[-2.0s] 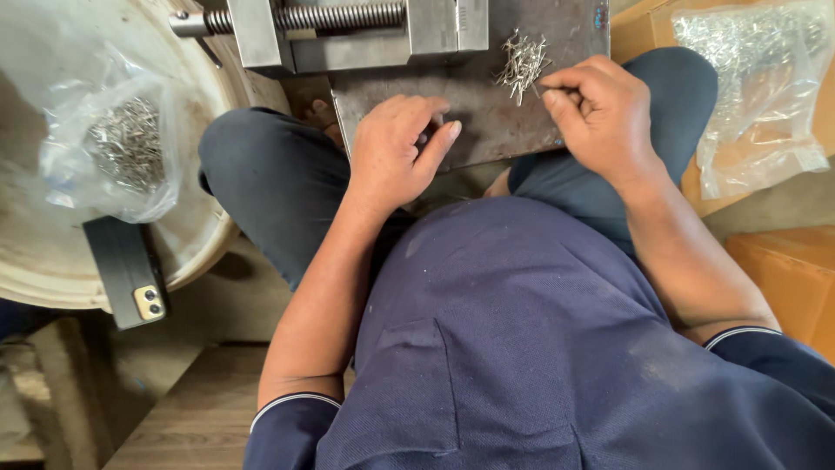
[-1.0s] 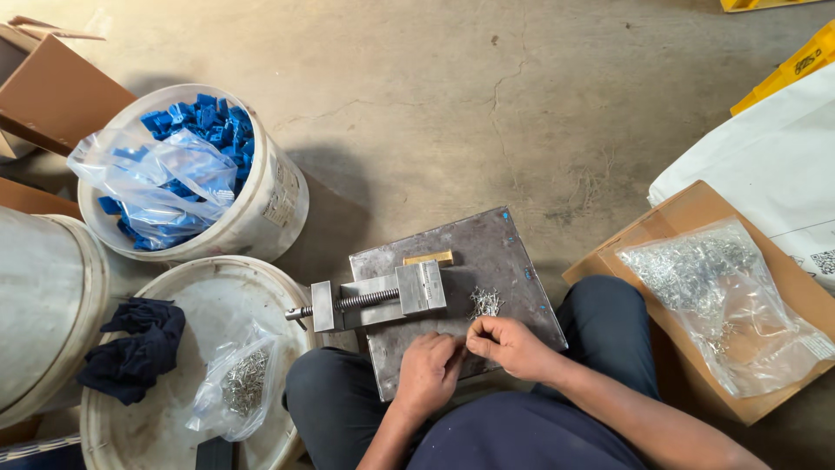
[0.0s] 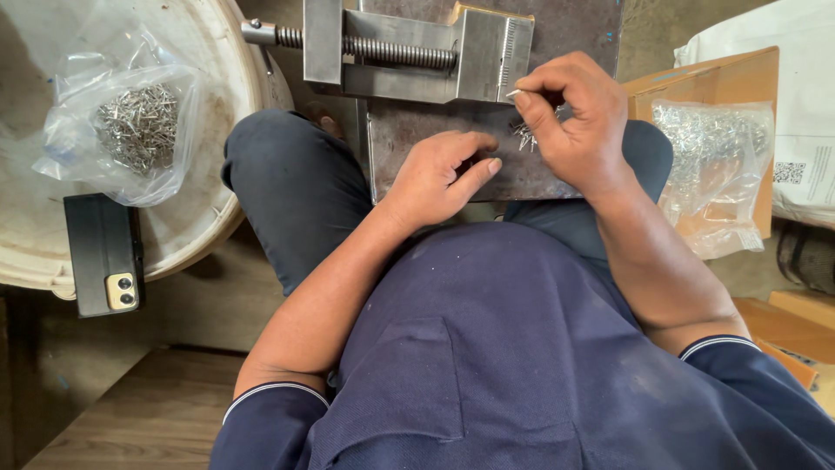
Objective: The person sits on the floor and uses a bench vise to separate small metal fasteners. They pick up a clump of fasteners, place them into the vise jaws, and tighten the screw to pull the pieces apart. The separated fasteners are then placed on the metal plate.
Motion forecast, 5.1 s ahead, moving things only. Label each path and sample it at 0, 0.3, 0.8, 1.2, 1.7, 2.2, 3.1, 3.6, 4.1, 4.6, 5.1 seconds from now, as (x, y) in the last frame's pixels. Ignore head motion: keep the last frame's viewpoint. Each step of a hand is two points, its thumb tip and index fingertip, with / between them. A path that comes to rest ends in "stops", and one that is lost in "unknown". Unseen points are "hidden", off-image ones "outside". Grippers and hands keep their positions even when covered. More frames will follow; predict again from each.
small silver metal pin: hidden hidden hidden (542, 142) (504, 143) (493, 151) (493, 151) (485, 157) (500, 149) (487, 141) (506, 88)
left hand: (494, 167)/(491, 149) (500, 169)/(496, 149) (492, 160)/(490, 142) (501, 163)/(495, 146) (497, 159)/(501, 130) (485, 141)/(483, 119) (468, 126)/(467, 122) (479, 132)/(474, 123) (494, 155)/(488, 154) (483, 142)/(484, 144) (488, 146)/(485, 129)
right hand: (520, 91)/(529, 86) (515, 88)/(520, 86) (564, 124)/(565, 118) (545, 145)/(553, 147) (520, 143)/(520, 144) (524, 114)/(532, 119) (516, 130)/(523, 128) (491, 156)/(499, 152) (505, 146)/(501, 153) (492, 145)/(503, 140) (519, 91)/(527, 94)

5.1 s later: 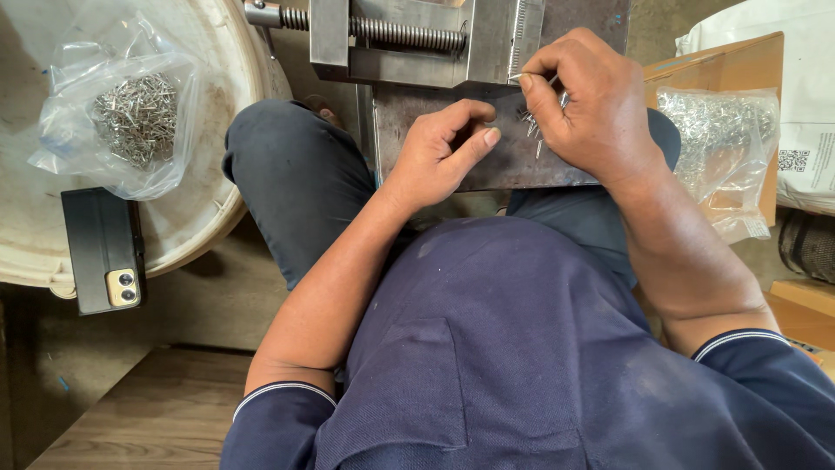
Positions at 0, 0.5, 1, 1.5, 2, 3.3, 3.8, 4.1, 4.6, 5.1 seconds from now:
small silver metal pin: (539, 148) (539, 148) (539, 148) (534, 145) (501, 137) hidden hidden hidden hidden hidden
small silver metal pin: hidden hidden hidden hidden hidden hidden (528, 132) (525, 129) (497, 131) (507, 107)
left hand: (495, 136)/(493, 119) (491, 133)/(487, 120) (489, 133)/(485, 117) (485, 133)/(480, 119) (496, 147)/(491, 140) (501, 135)/(497, 119) (493, 128)/(487, 120) (492, 131)/(487, 118) (492, 142)/(490, 120) (479, 123)/(479, 137)
right hand: (530, 79)/(538, 82) (562, 79)/(566, 70) (558, 140)/(560, 129) (537, 149)/(544, 137) (507, 132)/(518, 129) (567, 75)/(567, 67) (530, 132)/(539, 132) (532, 131)/(538, 129) (521, 120)/(516, 130) (518, 101)/(529, 104)

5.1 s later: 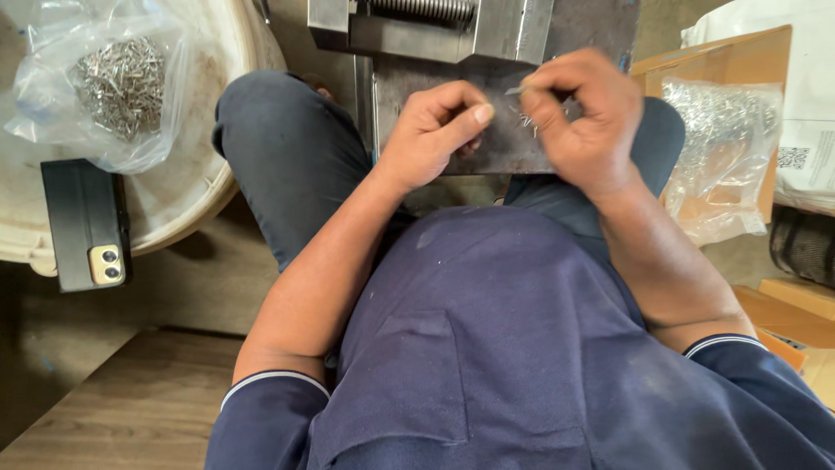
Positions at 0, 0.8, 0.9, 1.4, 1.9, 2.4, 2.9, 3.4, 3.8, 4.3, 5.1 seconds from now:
small silver metal pin: hidden hidden hidden (518, 113) (522, 111) (507, 116) (507, 111) (515, 111) (530, 58) (522, 64) hidden
left hand: (484, 106)/(483, 123) (471, 94)/(472, 103) (471, 91)/(471, 99) (490, 106)/(484, 110) (491, 109)/(489, 108) (497, 121)/(496, 105) (503, 120)/(496, 131) (505, 123)/(510, 114) (513, 133)/(520, 78) (515, 139)/(521, 78) unknown
right hand: (526, 84)/(537, 87) (546, 61)/(551, 59) (557, 71)/(562, 67) (525, 118)/(534, 120) (520, 119)/(529, 107) (537, 98)/(537, 96) (514, 120)/(518, 113) (523, 108)/(531, 107) (545, 58)/(550, 59) (540, 62)/(539, 61) (525, 117)/(526, 111)

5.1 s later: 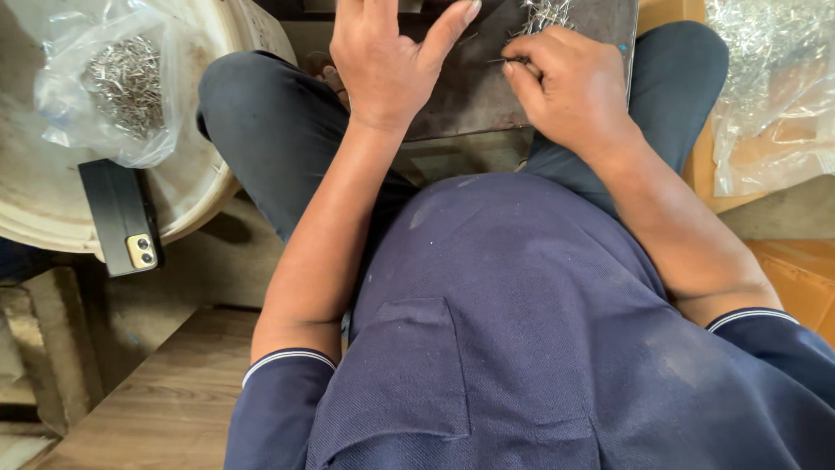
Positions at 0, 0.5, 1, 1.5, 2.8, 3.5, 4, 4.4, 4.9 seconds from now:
small silver metal pin: (497, 60) (494, 56) (490, 51) (503, 4) hidden hidden hidden hidden hidden
small silver metal pin: (467, 39) (467, 39) hidden hidden hidden (496, 65) outside outside outside
right hand: (516, 66)/(516, 60) (503, 66)/(517, 63) (496, 60)/(506, 48) (533, 6)/(538, 4) (465, 53)/(471, 52) (506, 67)/(508, 62) outside outside outside

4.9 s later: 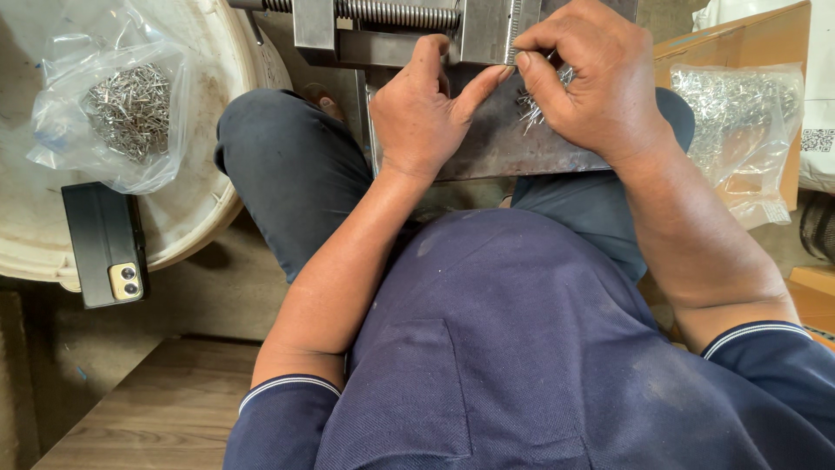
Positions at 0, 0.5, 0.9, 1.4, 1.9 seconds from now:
steel vise screw handle: (245, 4) (245, 4) (245, 4) outside outside
left hand: (505, 73)/(447, 42) (506, 77)/(444, 49) (493, 75)/(449, 53) outside outside
right hand: (530, 55)/(530, 52) (566, 89)/(571, 81) (563, 111)/(567, 97) (550, 124)/(557, 110) (542, 128)/(548, 117)

